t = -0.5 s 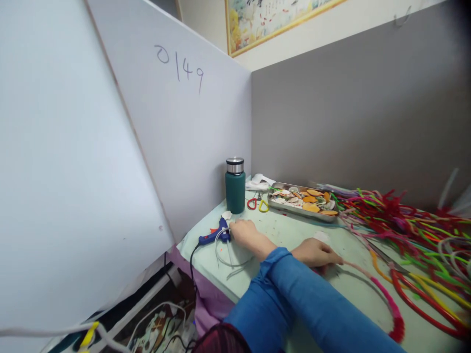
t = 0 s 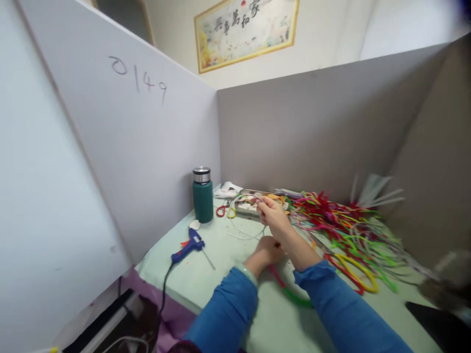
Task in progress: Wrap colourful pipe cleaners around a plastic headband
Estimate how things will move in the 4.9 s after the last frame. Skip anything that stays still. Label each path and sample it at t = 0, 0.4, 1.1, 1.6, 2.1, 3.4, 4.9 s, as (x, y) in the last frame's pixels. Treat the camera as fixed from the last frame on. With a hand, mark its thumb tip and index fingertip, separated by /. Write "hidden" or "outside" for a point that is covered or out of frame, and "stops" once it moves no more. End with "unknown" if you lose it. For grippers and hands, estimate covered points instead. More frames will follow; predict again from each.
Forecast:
headband wrapped in colourful pipe cleaners: (294, 289) (295, 275) (296, 278) (285, 265) (287, 265) (292, 277) (291, 277)
bunch of thin white plastic headbands: (247, 214) (311, 233) hidden hidden hidden hidden hidden
left hand: (288, 251)/(287, 253) (289, 246)/(285, 252) (286, 248)/(285, 253) (291, 255)/(289, 255) (286, 252)/(284, 255) (282, 245)/(287, 240) (283, 249)/(282, 247)
right hand: (256, 200)/(252, 201) (332, 214)/(322, 219) unknown

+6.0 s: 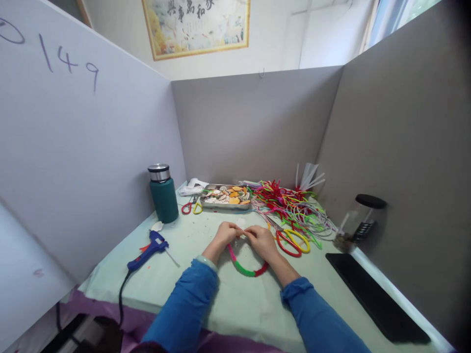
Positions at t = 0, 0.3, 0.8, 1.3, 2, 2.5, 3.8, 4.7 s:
headband wrapped in colourful pipe cleaners: (249, 258) (248, 258) (246, 257) (248, 253) (251, 255) (248, 250) stops
left hand: (243, 233)/(243, 235) (242, 232)/(241, 236) (243, 229)/(238, 234) (243, 227)/(244, 227) stops
right hand: (246, 232)/(243, 234) (246, 232)/(243, 234) (247, 229)/(244, 227) (251, 226)/(251, 233) (250, 227)/(251, 234) (250, 226)/(249, 228) (253, 225)/(251, 229) (253, 226)/(252, 231)

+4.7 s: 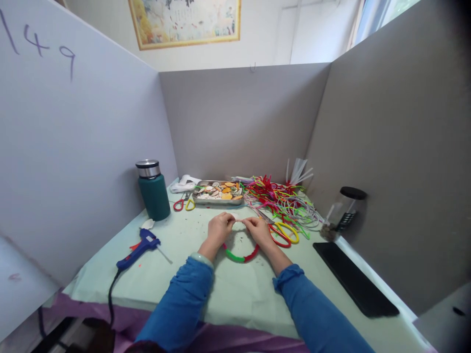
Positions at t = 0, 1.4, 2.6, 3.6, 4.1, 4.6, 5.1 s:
headband wrapped in colourful pipe cleaners: (241, 243) (237, 227) (243, 218) (247, 222) (241, 219) (244, 225) (241, 228)
left hand: (234, 221)/(235, 222) (226, 217)/(227, 216) (226, 215)/(227, 215) (236, 222)/(239, 224) (231, 212)/(233, 217) (232, 219)/(232, 225) (219, 218)/(219, 221)
right hand: (244, 220)/(243, 225) (249, 215)/(247, 219) (254, 214)/(251, 214) (255, 213)/(252, 213) (255, 213)/(253, 213) (256, 219)/(256, 211) (255, 223)/(252, 217)

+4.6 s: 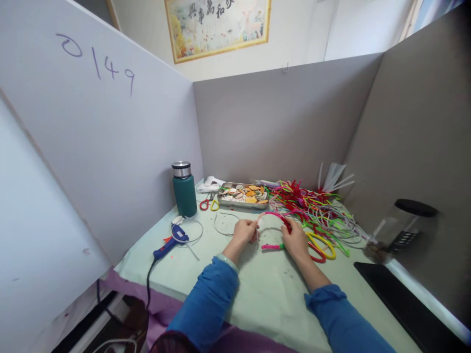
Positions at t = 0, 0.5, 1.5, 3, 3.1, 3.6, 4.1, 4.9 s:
thin white plastic headband: (226, 224) (225, 223) (240, 228) (255, 233) (255, 234) (273, 211) (336, 216) hidden
thin white plastic headband: (188, 230) (188, 230) (203, 231) (254, 238) (255, 238) (276, 214) (339, 220) hidden
left hand: (259, 223)/(259, 230) (245, 221)/(245, 224) (223, 224)/(222, 214) (248, 213)/(247, 215) (248, 212)/(247, 218) (251, 211)/(253, 215) (252, 222)/(251, 223) (254, 219)/(253, 223)
right hand: (285, 226)/(284, 218) (283, 230)/(279, 224) (282, 230)/(278, 226) (268, 216)/(263, 213) (268, 215)/(266, 210) (286, 219)/(285, 223) (323, 218)/(325, 218) (281, 218)/(277, 217)

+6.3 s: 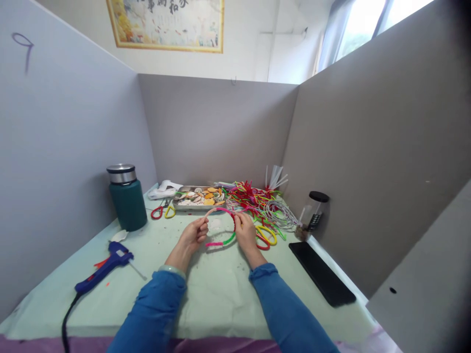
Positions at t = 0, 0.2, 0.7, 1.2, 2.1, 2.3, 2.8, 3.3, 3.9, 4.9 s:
right hand: (239, 216)/(235, 215) (248, 218)/(246, 217) (246, 227)/(245, 228) (252, 215)/(248, 220) (247, 218)/(244, 221) (249, 220)/(247, 219) (251, 210)/(250, 210) (248, 215)/(247, 218) (246, 216)/(244, 217) (275, 184)/(274, 182)

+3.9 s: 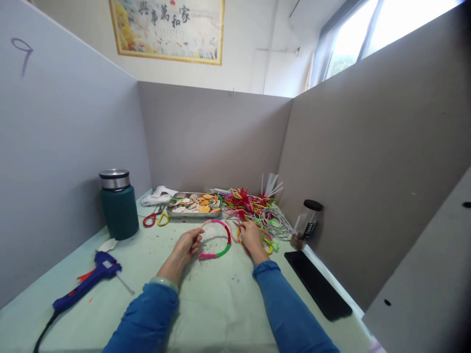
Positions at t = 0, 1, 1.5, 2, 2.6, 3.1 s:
headband wrapped in colourful pipe cleaners: (216, 239) (218, 240) (217, 241) (218, 241) (218, 249) (220, 256)
left hand: (201, 229)/(203, 231) (205, 229)/(207, 232) (203, 231)/(206, 233) (205, 230)/(207, 233) (205, 227)/(208, 235) (214, 239)/(213, 241)
right hand: (242, 224)/(240, 225) (271, 192)/(270, 190) (270, 193)/(268, 194) unknown

